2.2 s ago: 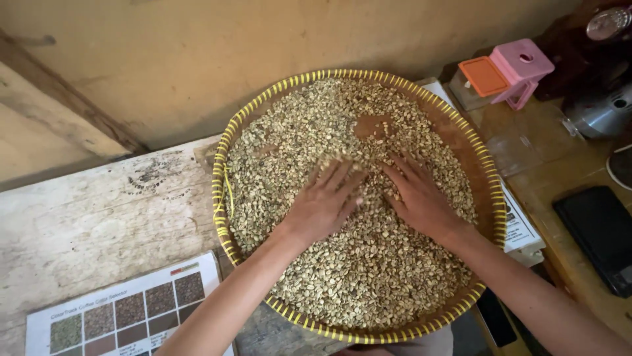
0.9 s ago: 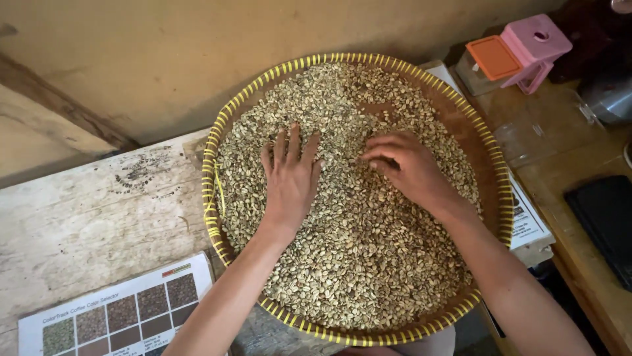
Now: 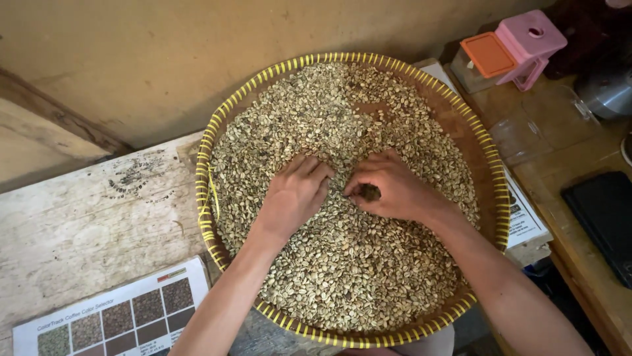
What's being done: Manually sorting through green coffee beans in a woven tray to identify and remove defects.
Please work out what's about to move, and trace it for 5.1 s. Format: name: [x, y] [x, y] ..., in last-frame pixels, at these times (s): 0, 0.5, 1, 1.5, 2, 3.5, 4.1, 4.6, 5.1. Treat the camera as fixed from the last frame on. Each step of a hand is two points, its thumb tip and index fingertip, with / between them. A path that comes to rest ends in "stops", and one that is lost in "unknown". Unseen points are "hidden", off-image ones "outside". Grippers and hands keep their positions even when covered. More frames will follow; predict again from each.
small bunch of green coffee beans: [368, 192] [364, 196] [365, 192] [380, 180] [376, 178] [358, 172] hidden hidden hidden
left hand: [325, 183]/[328, 182] [325, 187]/[325, 186] [326, 187]/[324, 184] [331, 199]/[330, 193] [328, 182]/[327, 178] [317, 164]/[312, 168] [323, 182]/[325, 177] [342, 199]/[350, 197] [343, 192]/[345, 190]
right hand: [352, 201]/[348, 194] [347, 208]/[345, 199] [348, 201]/[346, 196] [363, 192]/[368, 187] [365, 187]/[350, 172] [364, 171]/[350, 158] [378, 156]/[360, 140] [384, 157]/[365, 137] [371, 169]/[362, 166]

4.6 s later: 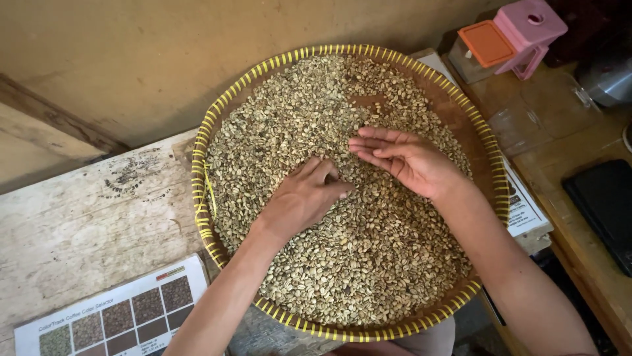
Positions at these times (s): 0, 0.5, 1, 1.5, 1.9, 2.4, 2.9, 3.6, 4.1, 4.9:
left hand: [338, 195]/[346, 193] [339, 188]/[341, 186] [322, 174]/[326, 178] [330, 182]/[334, 179] [340, 196]/[345, 194] [341, 196]/[345, 194] [340, 199]/[343, 196] [341, 201]/[340, 198] [344, 199]/[342, 196] [332, 172]/[330, 169]
right hand: [379, 152]/[360, 132] [366, 164]/[357, 162] [363, 202]/[360, 197] [357, 203]/[352, 194] [372, 167]/[366, 166] [368, 158]/[369, 168] [365, 158]/[366, 168] [365, 155]/[364, 169] [363, 158]/[364, 170] [366, 149]/[345, 159]

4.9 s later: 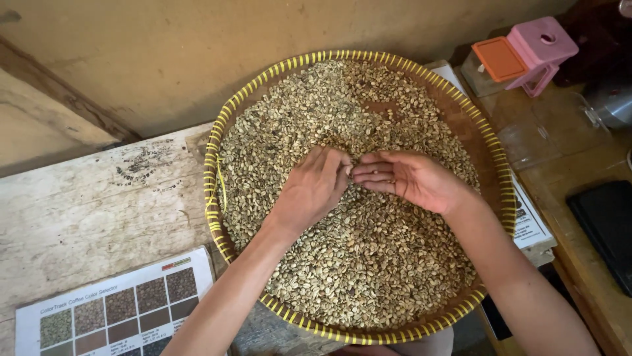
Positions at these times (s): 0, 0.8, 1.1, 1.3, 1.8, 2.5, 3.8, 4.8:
small bunch of green coffee beans: [375, 174] [359, 173] [361, 181] [375, 166] [386, 151] [384, 149] hidden hidden
left hand: [345, 172]/[344, 169] [347, 175]/[347, 173] [353, 183]/[352, 179] [352, 185]/[349, 180] [361, 194]/[355, 187] [354, 199]/[353, 187] [336, 183]/[348, 174] [343, 182]/[346, 176]
right hand: [381, 152]/[359, 161] [373, 170]/[358, 158] [365, 180]/[359, 167] [381, 165]/[370, 154] [395, 145]/[381, 138] [398, 147]/[381, 137] [372, 174]/[365, 164] [379, 160]/[372, 158]

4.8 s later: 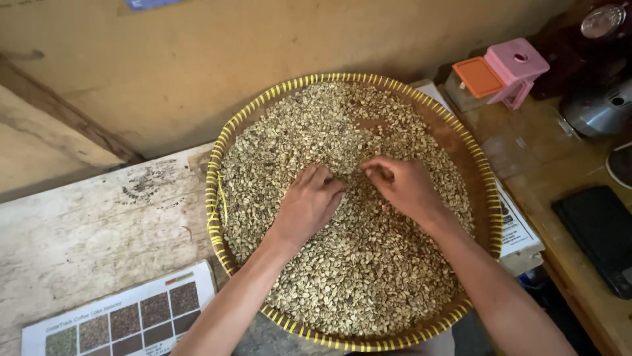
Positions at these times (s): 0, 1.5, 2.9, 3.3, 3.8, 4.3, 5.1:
left hand: [337, 196]/[340, 190] [335, 185]/[335, 181] [326, 184]/[328, 183] [320, 191]/[325, 186] [318, 185]/[320, 183] [336, 192]/[341, 189] [339, 193]/[341, 189]
right hand: [369, 174]/[363, 172] [354, 207]/[353, 196] [348, 216]/[342, 207] [373, 179]/[365, 175] [365, 201]/[354, 199] [384, 176]/[379, 171] [368, 197]/[364, 190]

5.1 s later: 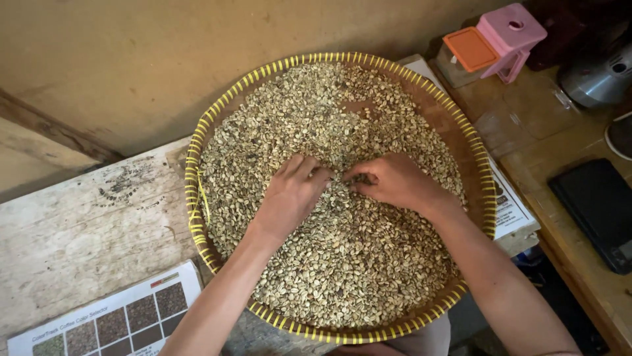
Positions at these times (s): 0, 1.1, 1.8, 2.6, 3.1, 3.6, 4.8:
small bunch of green coffee beans: hidden [358, 164] [346, 182] [340, 177] [338, 175] [344, 178] [371, 185]
left hand: [323, 183]/[325, 180] [322, 185]/[325, 182] [335, 183]/[340, 180] [331, 184]/[333, 185] [326, 185]/[326, 189] [338, 185]/[337, 180] [331, 194]/[328, 191]
right hand: [354, 187]/[349, 179] [363, 163]/[353, 167] [348, 183]/[341, 187] [349, 168]/[333, 173] [348, 171]/[333, 166] [352, 173]/[339, 168] [357, 201]/[355, 195]

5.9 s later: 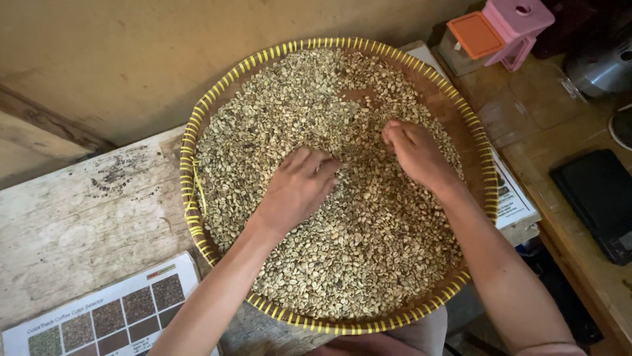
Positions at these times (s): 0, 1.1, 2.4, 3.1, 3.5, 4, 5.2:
left hand: [336, 180]/[339, 168] [312, 167]/[324, 162] [330, 184]/[329, 179] [331, 182]/[334, 178] [309, 161]/[317, 161] [344, 193]/[336, 177] [321, 176]/[325, 173]
right hand: [393, 125]/[387, 144] [358, 213]/[350, 206] [375, 149]/[373, 166] [364, 172]/[367, 167] [367, 203]/[360, 186] [350, 182]/[352, 171] [355, 217]/[349, 209]

